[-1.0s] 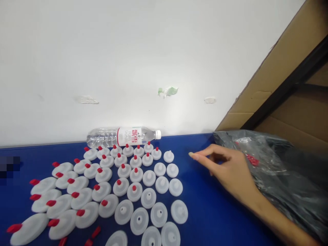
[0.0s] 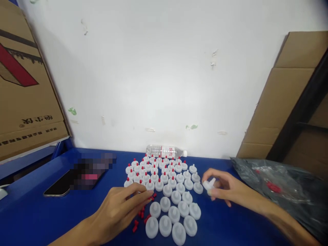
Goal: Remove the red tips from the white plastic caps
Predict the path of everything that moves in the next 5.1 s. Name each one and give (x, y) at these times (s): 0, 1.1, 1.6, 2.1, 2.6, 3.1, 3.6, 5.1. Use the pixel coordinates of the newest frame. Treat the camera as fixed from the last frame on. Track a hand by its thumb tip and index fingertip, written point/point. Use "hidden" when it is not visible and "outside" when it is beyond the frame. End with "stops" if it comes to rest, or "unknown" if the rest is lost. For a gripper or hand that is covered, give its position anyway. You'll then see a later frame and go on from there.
white plastic cap: (209, 186) (167, 222) (168, 219) (169, 216) (211, 182) (211, 199) (211, 200) (215, 205)
white plastic cap: (198, 188) (198, 188) (198, 188) (198, 188) (198, 188) (198, 188) (198, 188) (196, 177)
small red tip: hidden (156, 219) (158, 220) (160, 220) (204, 177) hidden hidden hidden
left hand: (144, 199)/(154, 194) (153, 220)/(160, 213) unknown
right hand: (206, 195)/(202, 187) (163, 236)/(161, 208) unknown

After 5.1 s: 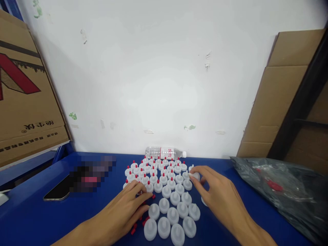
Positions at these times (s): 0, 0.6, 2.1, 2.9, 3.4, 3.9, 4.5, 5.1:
white plastic cap: (195, 177) (192, 176) (199, 182) (182, 210) (169, 205) (170, 206) (161, 211) (161, 211)
left hand: (145, 205)/(155, 201) (144, 202)/(153, 206) (145, 199)/(154, 201) (147, 203)/(153, 201) (147, 205)/(154, 204) (146, 206)/(154, 204) (144, 214)/(155, 212) (147, 212)/(156, 206)
right hand: (194, 176)/(191, 176) (193, 177)/(189, 174) (197, 182)/(192, 181) (181, 203)/(169, 200) (169, 213)/(166, 213) (176, 213)/(165, 218) (163, 219)/(157, 219) (171, 216)/(157, 220)

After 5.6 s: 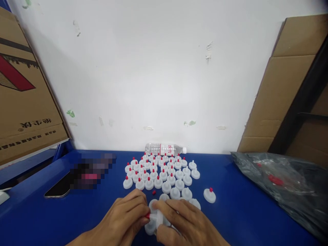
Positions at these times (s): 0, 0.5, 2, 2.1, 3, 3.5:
white plastic cap: (158, 219) (159, 223) (197, 183) stops
white plastic cap: (195, 174) (195, 174) (195, 174) (195, 174) (195, 174) (188, 177)
left hand: (143, 214)/(149, 226) (144, 220)/(152, 227) (145, 202)/(150, 212) unknown
right hand: (172, 216)/(159, 230) (164, 221)/(155, 233) (193, 174)/(192, 182) (193, 173)/(193, 184) (198, 170)/(195, 178) (188, 179)/(182, 173)

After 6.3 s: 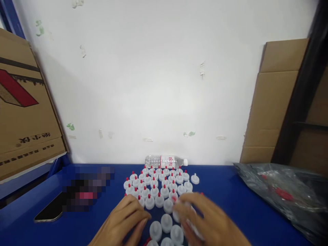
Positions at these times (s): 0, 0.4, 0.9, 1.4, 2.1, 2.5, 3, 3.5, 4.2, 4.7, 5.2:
white plastic cap: (179, 206) (203, 187) (201, 192) stops
white plastic cap: (195, 179) (195, 179) (195, 179) (196, 180) (191, 196) (186, 202) (170, 222) (162, 233) (162, 235) (164, 243) (176, 218)
small red tip: (174, 200) hidden hidden hidden hidden hidden (202, 187) stops
small red tip: hidden hidden hidden hidden hidden hidden hidden (151, 227) (152, 231) (151, 239) (149, 240)
left hand: (141, 214)/(152, 219) (141, 215)/(145, 224) (140, 224)/(144, 232) (143, 221)/(146, 234) (142, 228)/(148, 237) (141, 215)/(155, 215) (145, 219)/(153, 222) (151, 226)/(152, 228) (153, 228)/(160, 228) (149, 236)/(155, 245) (147, 238)/outside
right hand: (190, 207)/(178, 197) (203, 181)/(203, 195) (201, 180)/(194, 177) (199, 178)/(192, 180) (189, 199)/(187, 193) (186, 203)/(181, 201) (173, 225)/(166, 218) (163, 243)/(159, 241) (165, 242)/(162, 240) outside unknown

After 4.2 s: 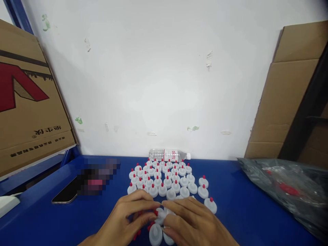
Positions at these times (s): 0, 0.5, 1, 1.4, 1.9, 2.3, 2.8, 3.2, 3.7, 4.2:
white plastic cap: (165, 216) (167, 223) (178, 203) (187, 187) (210, 171) (196, 175) stops
white plastic cap: (190, 178) (190, 178) (190, 178) (190, 178) (190, 178) (190, 178) (190, 178) (191, 177) (196, 177) (183, 191)
small red tip: (156, 213) (155, 219) (154, 220) (182, 181) (210, 164) (196, 169) stops
left hand: (157, 211)/(163, 212) (153, 218)/(159, 226) (151, 220)/(158, 227) (146, 204)/(151, 213) (147, 215)/(149, 226) (149, 224)/(154, 231) (149, 226)/(155, 233) (147, 225)/(155, 233) (149, 225)/(153, 232) (148, 211)/(154, 215)
right hand: (168, 223)/(165, 222) (161, 236)/(164, 236) unknown

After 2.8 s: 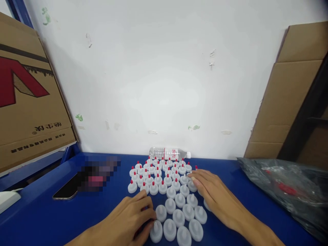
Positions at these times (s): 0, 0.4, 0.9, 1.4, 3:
white plastic cap: (190, 177) (191, 175) (197, 175) (184, 189) hidden
left hand: (149, 223)/(155, 230) (147, 221)/(155, 230) (149, 222)/(153, 228) (149, 209)/(154, 212) (154, 220)/(156, 225)
right hand: (194, 182)/(186, 176) (197, 179)/(188, 173) (204, 172)/(194, 170) (186, 193)/(180, 183) unknown

